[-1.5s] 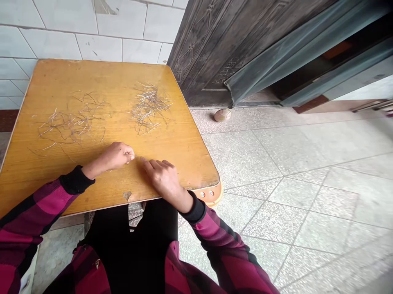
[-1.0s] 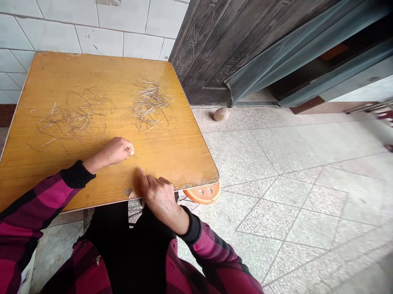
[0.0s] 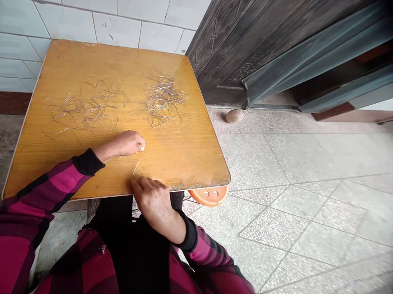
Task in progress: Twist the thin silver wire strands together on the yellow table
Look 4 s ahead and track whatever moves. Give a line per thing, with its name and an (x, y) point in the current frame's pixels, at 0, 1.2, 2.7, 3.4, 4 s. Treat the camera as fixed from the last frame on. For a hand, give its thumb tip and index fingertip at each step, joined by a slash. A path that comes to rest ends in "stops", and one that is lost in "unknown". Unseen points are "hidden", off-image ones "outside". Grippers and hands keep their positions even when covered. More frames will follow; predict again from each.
thin silver wire strand: (136, 167) (134, 165) (138, 159) (139, 156) (146, 155)
left hand: (139, 148)/(137, 154) (139, 148)/(137, 153) (124, 160)/(125, 163) (132, 163)/(131, 169) (134, 167)/(133, 172)
right hand: (137, 187)/(134, 186) (135, 181)/(131, 182) (139, 175)/(138, 176) (147, 170)/(146, 175) (151, 160)/(150, 155)

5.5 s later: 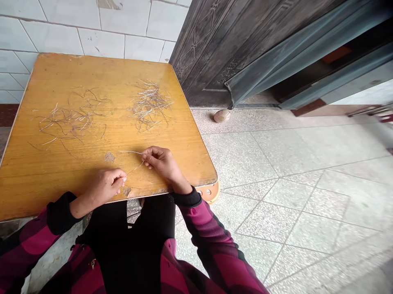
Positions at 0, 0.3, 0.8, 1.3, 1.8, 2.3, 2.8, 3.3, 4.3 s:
thin silver wire strand: (141, 156) (142, 156) (141, 158) (138, 155) (137, 153) (137, 160) (136, 159) (140, 147) (133, 150)
left hand: (124, 177)/(124, 184) (121, 175)/(124, 180) (117, 177)/(121, 182) (122, 177)/(129, 174) (119, 179)/(127, 176) (119, 178)/(128, 174) (122, 172)/(126, 169) (123, 174)/(118, 184) (123, 170)/(119, 181)
right hand: (142, 156)/(143, 158) (142, 155)/(144, 158) (143, 157)/(137, 154) (139, 154)/(136, 156) (141, 153)/(137, 155) (141, 154)/(138, 153) (141, 151)/(137, 151) (143, 147)/(139, 143) (138, 170)/(131, 176)

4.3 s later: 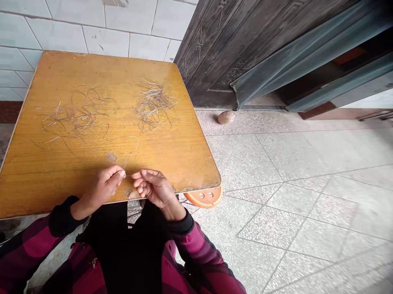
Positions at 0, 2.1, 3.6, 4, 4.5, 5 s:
thin silver wire strand: (135, 150) (132, 163) (132, 163) (132, 163) (143, 124) (141, 116)
left hand: (125, 171)/(121, 182) (97, 138)/(98, 143) (97, 140)/(99, 142) (103, 140)/(101, 140) (100, 138)/(100, 143) (103, 141)/(106, 146)

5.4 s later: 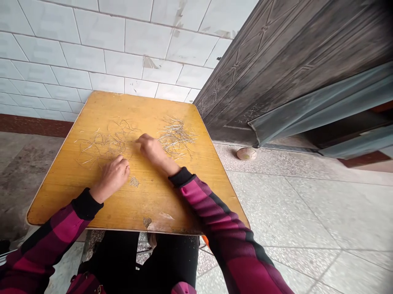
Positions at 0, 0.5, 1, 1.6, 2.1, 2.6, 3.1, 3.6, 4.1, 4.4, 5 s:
thin silver wire strand: hidden (134, 130) (154, 136) (151, 175) (150, 180) (153, 174) (154, 182) (166, 200) (170, 210) (166, 210) (176, 208)
left hand: (126, 165)/(126, 169) (126, 165)/(125, 166) (121, 160)/(122, 159) (145, 178)/(148, 178) (147, 183)/(140, 190) (144, 176)/(142, 180) (145, 183)/(145, 186) (147, 188)/(146, 192) (151, 191)/(149, 199) (145, 186)/(148, 189) (146, 190)/(142, 199)
right hand: (142, 145)/(135, 143) (140, 132)/(139, 134) (152, 127)/(156, 128) (154, 170)/(154, 173) (149, 178)/(147, 179) (156, 174)/(151, 176) (153, 181)/(150, 181) (153, 186)/(152, 190) (153, 190)/(151, 198) (153, 188)/(151, 187) (159, 194)/(154, 196)

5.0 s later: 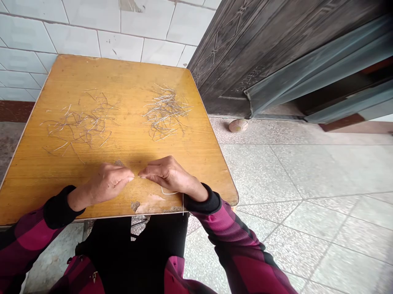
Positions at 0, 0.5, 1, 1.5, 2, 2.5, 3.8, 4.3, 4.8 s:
thin silver wire strand: (163, 190) (154, 173) (155, 176) (146, 165) (145, 164) (147, 160) (150, 155) (146, 159) (144, 160)
left hand: (129, 174)/(127, 185) (120, 169)/(120, 176) (137, 170)/(136, 174) (130, 166)/(131, 170) (142, 166)/(135, 172) (144, 161)/(141, 166) (136, 157)/(130, 161) (130, 151)/(127, 152) (132, 152)/(131, 153)
right hand: (144, 177)/(139, 180) (152, 169)/(149, 173) (146, 169)/(145, 172) (149, 166)/(147, 168) (149, 165)/(147, 168) (149, 161)/(146, 164) (168, 156)/(163, 161) (160, 173)/(149, 166) (158, 177)/(147, 169)

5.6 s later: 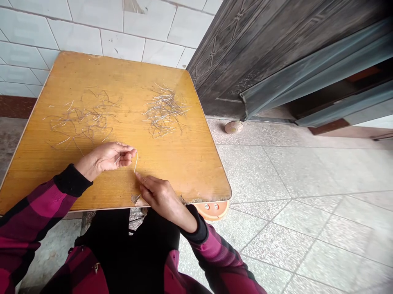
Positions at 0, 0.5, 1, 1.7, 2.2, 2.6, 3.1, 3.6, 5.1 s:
thin silver wire strand: (136, 164) (133, 168) (135, 172) (132, 176) (129, 175) (126, 182) (131, 174) (137, 166) (134, 166)
left hand: (132, 150)/(133, 150) (131, 150)/(132, 149) (130, 151)/(132, 150) (131, 152)/(132, 152) (135, 155)/(132, 156) (139, 164)/(139, 167) (137, 160)/(134, 166) (134, 153)/(134, 155) (135, 153)/(134, 157)
right hand: (142, 186)/(133, 174) (138, 191)/(129, 181) (142, 201)/(133, 189) (142, 209)/(132, 197) (141, 204)/(126, 190) (136, 197)/(127, 199) (142, 193)/(128, 195) (144, 183)/(139, 175) (132, 190)/(130, 189)

